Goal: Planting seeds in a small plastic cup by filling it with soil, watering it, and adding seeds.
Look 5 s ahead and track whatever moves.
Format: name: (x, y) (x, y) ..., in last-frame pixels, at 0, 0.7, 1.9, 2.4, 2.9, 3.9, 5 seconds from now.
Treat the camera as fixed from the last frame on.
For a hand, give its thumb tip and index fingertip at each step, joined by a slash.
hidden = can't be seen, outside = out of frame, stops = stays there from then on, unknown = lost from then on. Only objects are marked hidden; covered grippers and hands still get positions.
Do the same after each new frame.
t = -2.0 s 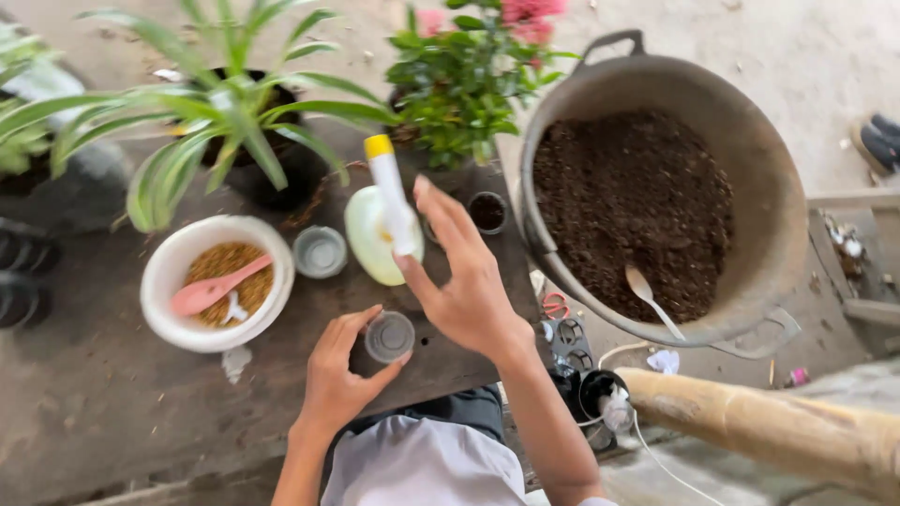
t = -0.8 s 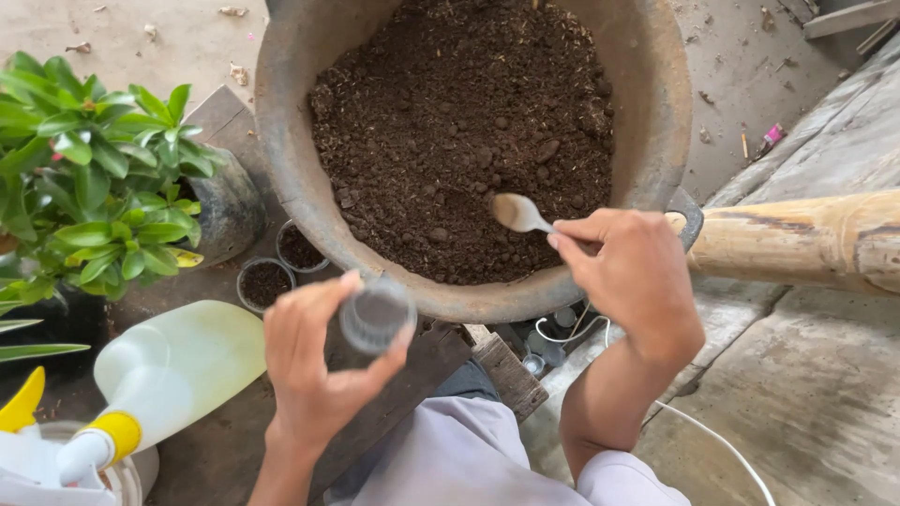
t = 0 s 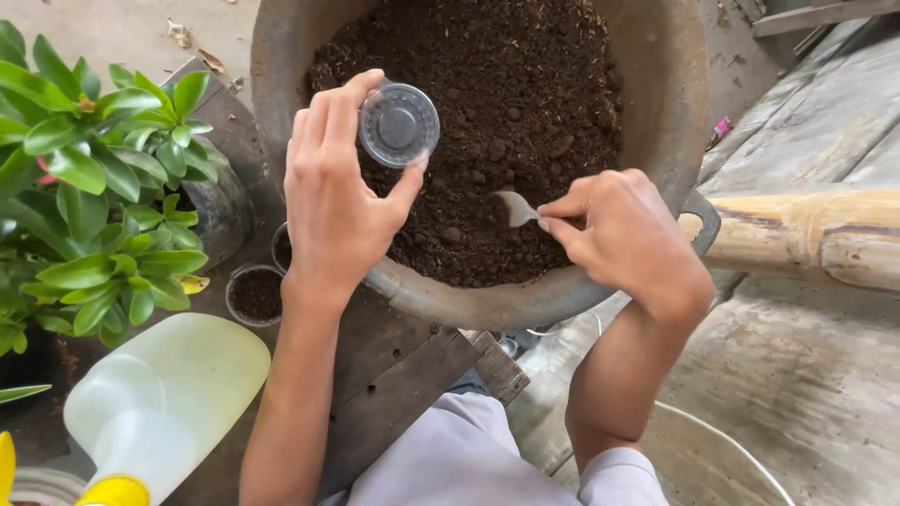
small clear plastic cup: (398, 125) (405, 132) (412, 145) (414, 147) (421, 158) (448, 200) (448, 206)
white plastic spoon: (537, 215) (538, 224) (540, 243) (523, 234) (537, 242) (549, 231) (494, 203)
left hand: (417, 156)/(379, 80) (421, 163)/(389, 87) (423, 176)/(401, 100) (424, 181)/(408, 105) (425, 191)/(418, 115) (428, 227)/(465, 167) (431, 233)/(464, 172)
right hand: (539, 220)/(526, 213) (539, 235)/(531, 219) (547, 250)/(537, 239) (532, 241)/(521, 232) (540, 246)/(531, 239) (561, 235)/(552, 229) (507, 217)/(499, 206)

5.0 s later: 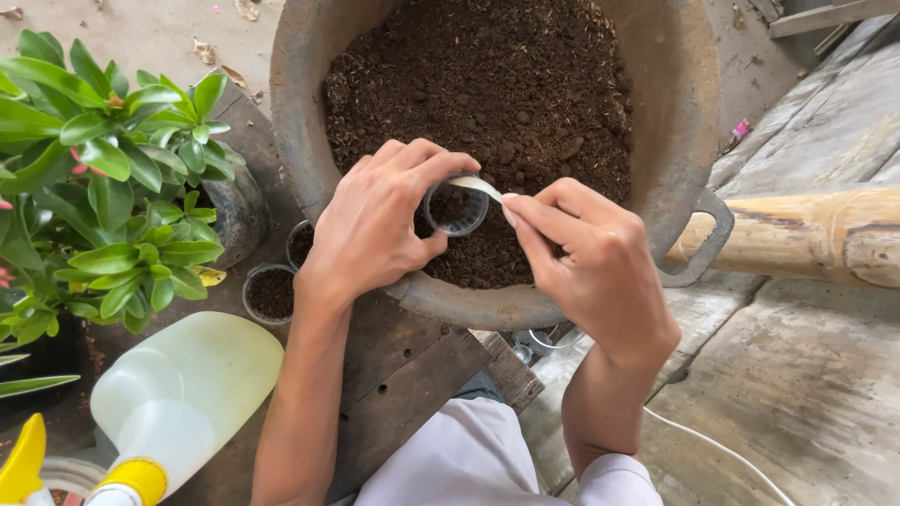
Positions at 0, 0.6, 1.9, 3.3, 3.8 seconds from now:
small clear plastic cup: (456, 204) (451, 203) (438, 168) (437, 190) (442, 189)
white plastic spoon: (499, 197) (490, 211) (572, 248) (567, 229) (576, 224)
left hand: (439, 231)/(471, 170) (429, 234)/(474, 169) (457, 196)/(426, 141) (463, 222)/(434, 165) (462, 220)/(457, 151)
right hand: (513, 211)/(504, 200) (499, 222)/(489, 216) (585, 258)/(575, 245) (575, 236)/(566, 220) (583, 229)/(574, 228)

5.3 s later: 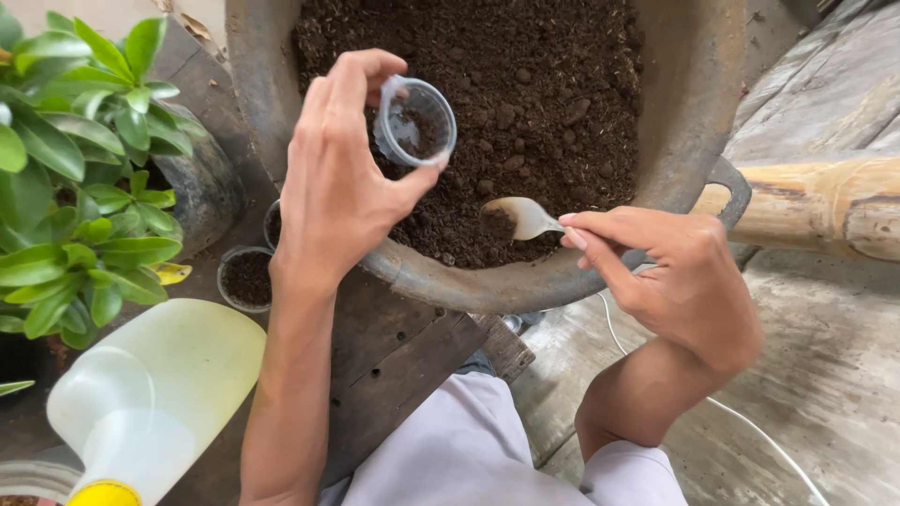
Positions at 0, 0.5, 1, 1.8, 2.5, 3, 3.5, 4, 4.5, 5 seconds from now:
small clear plastic cup: (415, 122) (454, 187) (456, 184) (462, 192) (425, 155) (420, 149) (430, 138) (437, 155) (446, 189) (444, 187)
white plastic spoon: (554, 225) (506, 188) (518, 189) (506, 201) (600, 209) (530, 229) (507, 221) (550, 214) (592, 190) (499, 187)
left hand: (437, 152)/(407, 83) (463, 222)/(458, 156) (453, 222)/(471, 148) (444, 224)/(489, 149) (456, 175)/(446, 120) (451, 172)/(454, 91) (451, 174)/(445, 78) (465, 185)/(459, 118) (464, 226)/(453, 157) (473, 228)/(447, 155)
right hand: (576, 237)/(567, 224) (528, 205)/(519, 192) (537, 208)/(527, 193) (517, 216)/(509, 204) (618, 219)/(611, 213) (543, 248)/(536, 232) (517, 235)/(508, 228) (560, 225)/(553, 212) (611, 198)/(609, 192) (515, 197)/(509, 185)

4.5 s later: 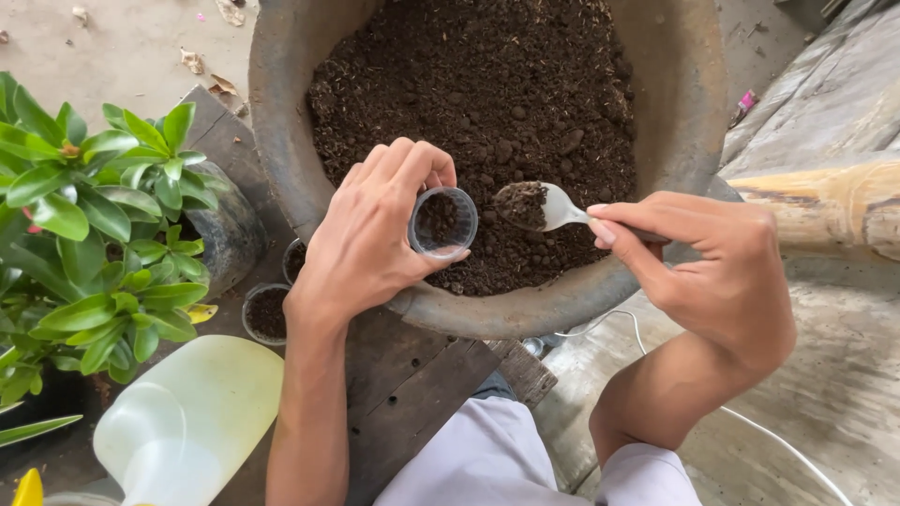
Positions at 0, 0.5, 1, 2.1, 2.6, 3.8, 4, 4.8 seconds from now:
white plastic spoon: (578, 215) (488, 218) (505, 220) (538, 243) (551, 249) (476, 227) (471, 230) (539, 230)
left hand: (463, 255)/(447, 193) (471, 256)/(441, 192) (467, 257)/(446, 193) (440, 238)/(467, 182) (458, 241)/(450, 193) (449, 245)/(440, 197) (450, 248)/(439, 195) (446, 249)/(474, 182)
right hand: (597, 222)/(594, 216) (503, 226)/(497, 216) (518, 225)/(513, 223) (550, 251)/(542, 244) (568, 251)/(560, 248) (487, 237)/(483, 232) (484, 235)/(479, 232) (558, 236)/(559, 236)

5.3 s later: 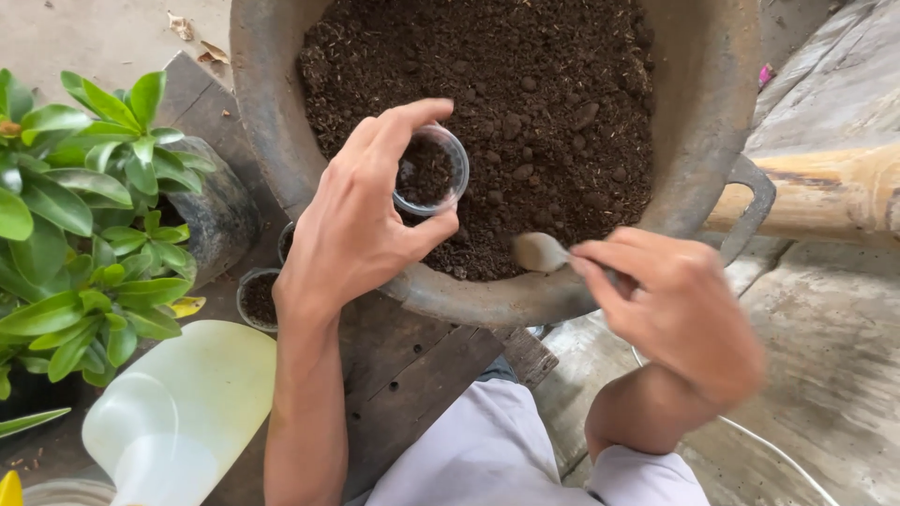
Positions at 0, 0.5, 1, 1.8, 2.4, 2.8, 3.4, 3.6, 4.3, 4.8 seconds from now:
small clear plastic cup: (427, 170) (438, 171) (439, 186) (448, 205) (452, 203) (451, 204) (427, 156) (440, 181) (448, 174) (449, 182)
white plastic spoon: (567, 257) (568, 237) (571, 234) (496, 214) (497, 220) (513, 215) (627, 215) (583, 232) (588, 225) (597, 220)
left hand: (443, 207)/(450, 119) (441, 210)/(455, 129) (465, 208)/(443, 162) (479, 231)/(459, 172) (471, 233)/(465, 174) (456, 232)/(466, 174) (459, 177)/(444, 107) (483, 204)/(454, 140) (469, 201)/(443, 145) (464, 209)/(450, 151)
right hand: (572, 264)/(568, 256) (581, 241)/(574, 236) (586, 236)/(582, 230) (518, 225)/(517, 221) (516, 232)/(513, 229) (531, 217)/(529, 214) (641, 211)/(639, 213) (598, 236)/(592, 235) (591, 225)/(587, 227) (615, 219)/(607, 222)

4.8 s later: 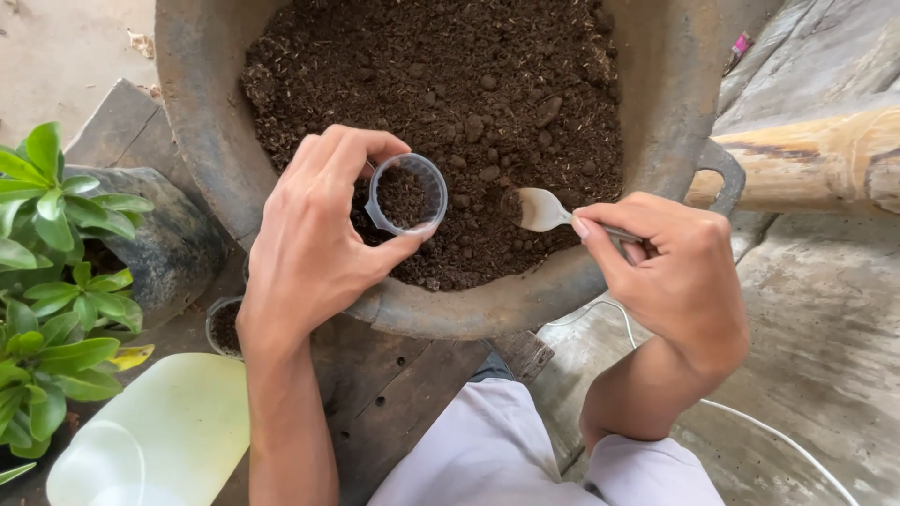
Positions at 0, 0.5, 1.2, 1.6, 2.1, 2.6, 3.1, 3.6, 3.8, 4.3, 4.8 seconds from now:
small clear plastic cup: (406, 195) (421, 218) (421, 225) (425, 225) (425, 221) (439, 332) (324, 505) outside outside outside outside
white plastic spoon: (568, 218) (515, 232) (487, 216) (474, 216) (567, 210) (555, 243) (544, 240) stops
left hand: (425, 222)/(403, 163) (433, 251)/(437, 183) (434, 258)/(437, 189) (428, 256)/(439, 191) (431, 248)/(447, 182) (480, 366)/(436, 290) (361, 500)/(291, 486) outside/(267, 504) outside outside (329, 498)/(277, 493)
right hand: (584, 218)/(576, 222) (532, 237)/(530, 237) (496, 227)/(491, 225) (483, 222)/(482, 227) (579, 220)/(582, 214) (571, 258)/(568, 260) (587, 370)/(585, 358) (403, 442)/(405, 441) (386, 427)/(384, 426) (361, 414)/(356, 411) (540, 329)/(537, 327)

